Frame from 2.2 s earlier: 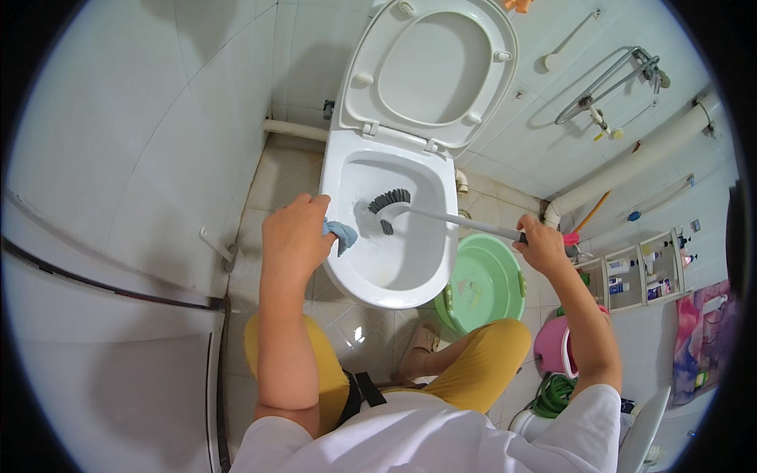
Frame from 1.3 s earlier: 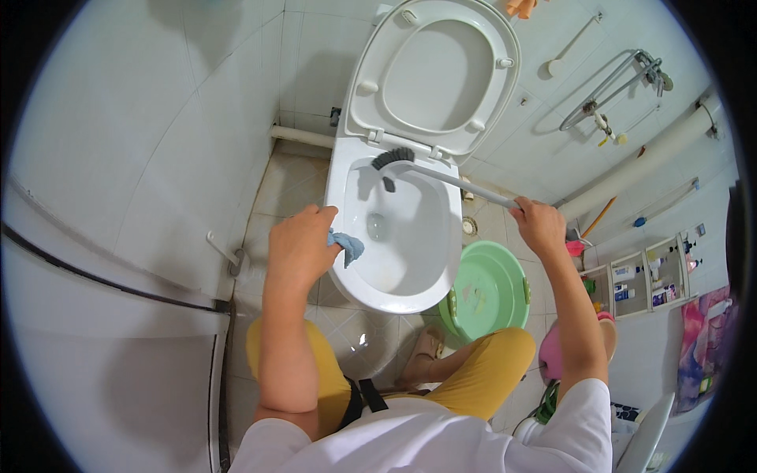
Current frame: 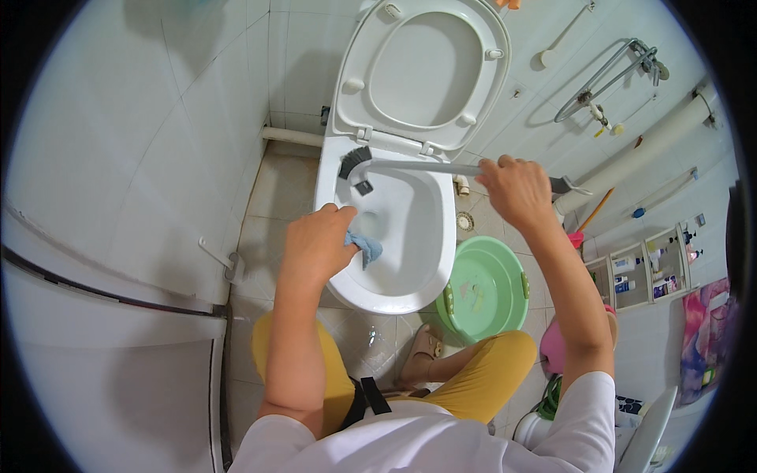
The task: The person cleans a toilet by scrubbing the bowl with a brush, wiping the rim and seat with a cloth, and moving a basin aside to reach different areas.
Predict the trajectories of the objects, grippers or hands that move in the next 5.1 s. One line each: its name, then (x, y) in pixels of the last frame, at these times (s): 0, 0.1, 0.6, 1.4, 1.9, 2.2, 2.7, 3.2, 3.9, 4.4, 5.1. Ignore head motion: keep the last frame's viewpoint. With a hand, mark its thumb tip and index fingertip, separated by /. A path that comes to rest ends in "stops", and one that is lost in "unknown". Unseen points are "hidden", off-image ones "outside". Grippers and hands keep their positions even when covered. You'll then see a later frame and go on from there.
grey toilet brush: (440, 168) (440, 167) (442, 222) (479, 201) (474, 189) (470, 190) (473, 196) (467, 195) (474, 197) (445, 193) (483, 203)
blue cloth: (364, 246) (357, 242) (332, 246) (327, 256) (329, 261) (335, 256) (322, 263) (339, 257) (347, 257) (350, 258) (343, 257)
left hand: (348, 247)/(348, 215) (344, 243)/(343, 212) (322, 248)/(319, 215) (316, 256)/(313, 224) (315, 261)/(313, 230) (321, 255)/(318, 223) (309, 263)/(307, 234) (328, 257)/(325, 227) (334, 257)/(333, 228) (337, 257)/(337, 228) (333, 257)/(332, 230)
right hand: (480, 179)/(489, 174) (478, 177)/(486, 169) (477, 225)/(488, 227) (520, 215)/(529, 216) (530, 221)/(537, 217) (515, 226)/(520, 226) (519, 239)/(522, 239) (510, 234)/(517, 237) (512, 240)/(517, 248) (489, 231)/(494, 237) (522, 246)/(524, 248)

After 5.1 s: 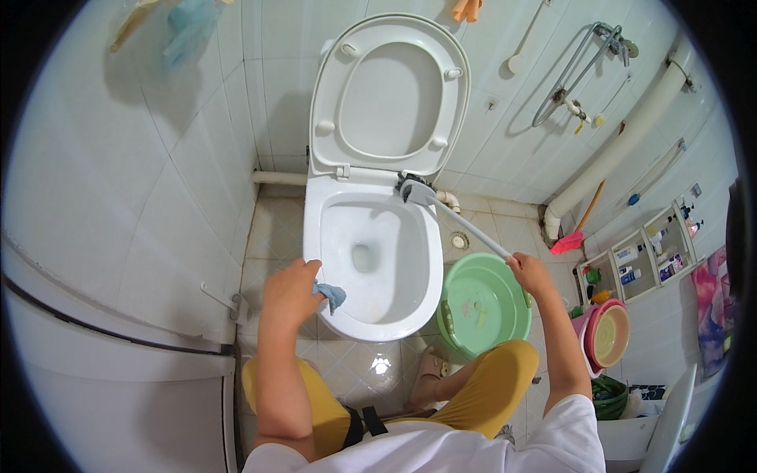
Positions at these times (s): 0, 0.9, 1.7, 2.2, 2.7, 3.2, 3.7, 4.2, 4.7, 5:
grey toilet brush: (465, 223) (418, 232) (380, 214) (386, 216) (383, 234) (394, 265) (376, 253) (386, 266) (449, 233) (437, 256)
blue cloth: (330, 294) (336, 291) (343, 292) (349, 296) (340, 298) (370, 330) (323, 327) (338, 353) (354, 324) (354, 315)
left hand: (320, 295)/(316, 270) (323, 289)/(316, 273) (329, 288)/(326, 268) (331, 294)/(332, 269) (322, 297)/(323, 273) (368, 349)/(391, 301) (326, 351)/(357, 313) (339, 384)/(363, 347) (363, 351)/(371, 309) (364, 340)/(368, 300)
right hand: (508, 259)/(512, 260) (477, 268)/(461, 249) (435, 256)/(420, 234) (434, 258)/(421, 237) (424, 277)/(422, 260) (393, 289)/(379, 287) (373, 262)/(358, 261) (383, 291)/(366, 288) (449, 287)/(455, 265) (445, 306)/(447, 285)

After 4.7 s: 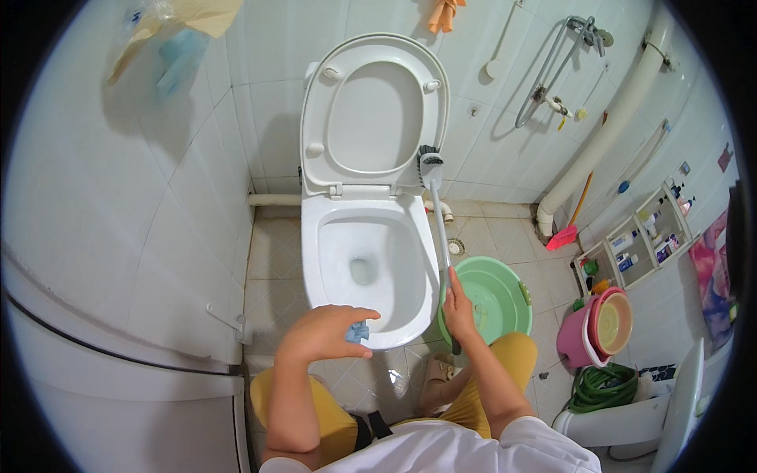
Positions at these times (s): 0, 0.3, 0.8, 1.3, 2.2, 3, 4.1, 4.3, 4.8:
grey toilet brush: (442, 239) (433, 263) (429, 251) (415, 259) (429, 233) (394, 264) (414, 300) (408, 279) (384, 144)
blue cloth: (357, 332) (357, 324) (355, 319) (354, 317) (347, 318) (343, 310) (339, 306) stops
left hand: (368, 357)/(373, 317) (368, 347)/(369, 309) (363, 341)/(365, 304) (362, 338)/(363, 300) (354, 339)/(352, 303) (350, 328)/(345, 294) (345, 320)/(340, 290) stops
right hand: (447, 291)/(451, 269) (445, 310)/(446, 290) (443, 301)/(445, 279) (419, 303)/(421, 281) (456, 283)/(453, 260) (436, 301)/(422, 278) (443, 323)/(431, 304) (458, 311)/(441, 288) (433, 200)/(425, 175)

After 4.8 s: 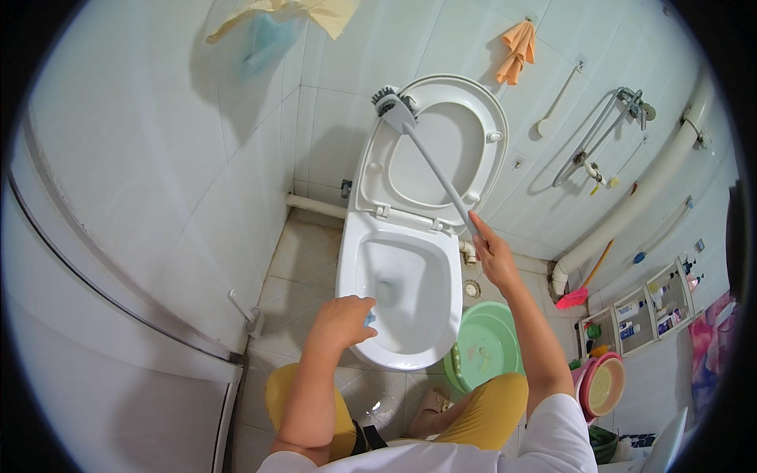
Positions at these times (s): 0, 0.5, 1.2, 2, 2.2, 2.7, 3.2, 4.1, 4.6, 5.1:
grey toilet brush: (442, 180) (434, 318) (404, 296) (407, 282) (419, 292) (417, 295) (416, 291) (413, 284) (407, 288) (434, 306)
blue cloth: (369, 317) (382, 305) (400, 287) (414, 270) (414, 287) hidden hidden (426, 273) (431, 283) (449, 304)
white toilet seat ring: (434, 155) (434, 155) (434, 155) (437, 206) (426, 237) (427, 242) (421, 247) (434, 198) (429, 162) (428, 239)
white toilet lid: (436, 149) (436, 149) (436, 149) (438, 199) (427, 226) (429, 233) (423, 243) (430, 183) (427, 151) (433, 154)
left hand: (372, 331)/(370, 303) (406, 354)/(422, 317) (425, 320)/(425, 300) (435, 289)/(429, 282) (439, 296)/(437, 280) (444, 304)/(440, 282) (442, 313)/(438, 294) (448, 290)/(438, 287) (450, 303)/(435, 289) (453, 317)/(450, 293)
right hand: (475, 240)/(473, 216) (454, 356)/(450, 336) (407, 289)/(401, 299) (495, 232)/(504, 215) (481, 274)/(484, 251) (434, 129)/(444, 99) (435, 132)/(437, 104) (511, 208)/(500, 176) (491, 168)/(475, 139) (454, 312)/(455, 299)

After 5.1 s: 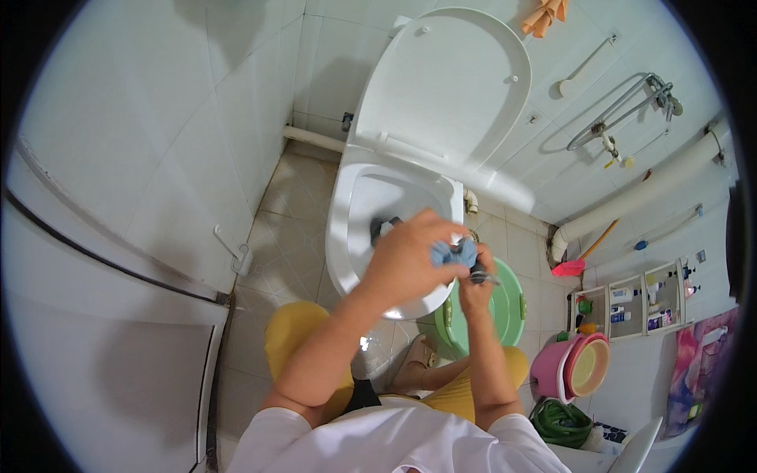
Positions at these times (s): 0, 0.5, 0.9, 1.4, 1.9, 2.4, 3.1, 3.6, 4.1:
grey toilet brush: (435, 253) (465, 213) (470, 163) (458, 141) (448, 200) (423, 244) (462, 271) (409, 238) (423, 262)
blue cloth: (452, 253) (347, 205) (317, 205) (292, 212) (291, 213) (306, 215) (301, 226) (275, 225) (289, 227)
white toilet seat ring: (435, 177) (448, 127) (449, 95) stops
left hand: (455, 269)/(455, 242) (367, 186)/(359, 171) (318, 174)/(309, 165) (293, 177)/(286, 171) (289, 178)/(283, 170) (302, 174)/(297, 166) (291, 184)/(287, 178) (267, 189)/(262, 181) (282, 189)/(278, 182)
right hand: (455, 263)/(458, 249) (508, 148)/(490, 143) (483, 78)/(479, 78) (489, 69)/(497, 73) (489, 156)/(484, 153) (456, 230)/(452, 248) (512, 261)/(517, 286) (431, 215)/(431, 233) (497, 266)/(496, 287)

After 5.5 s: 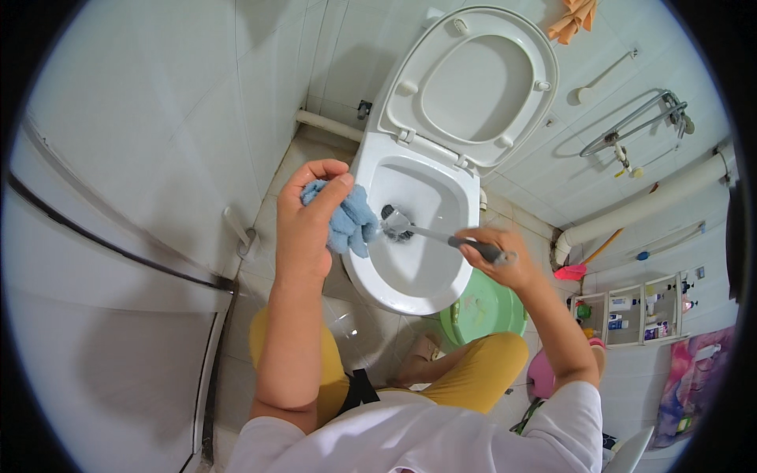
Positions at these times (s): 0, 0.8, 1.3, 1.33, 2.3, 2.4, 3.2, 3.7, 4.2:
grey toilet brush: (438, 235) (443, 249) (459, 207) (461, 189) (475, 201) (475, 196) (462, 256) (442, 235) (455, 177)
blue cloth: (343, 218) (363, 205) (339, 220) (342, 220) (351, 220) (351, 220) (344, 218) (344, 214) (337, 220)
left hand: (347, 178)/(343, 170) (366, 167)/(360, 159) (345, 181)/(338, 172) (346, 182)/(340, 173) (354, 182)/(348, 175) (355, 181)/(349, 173) (348, 181)/(341, 174) (344, 175)/(340, 168) (337, 180)/(331, 172)
right hand: (469, 251)/(466, 242) (468, 261)/(464, 264) (485, 296)/(492, 271) (486, 285)/(493, 259) (505, 272)/(505, 253) (507, 269)/(507, 248) (505, 298)/(501, 283) (477, 249)/(474, 247) (496, 254)/(495, 234)

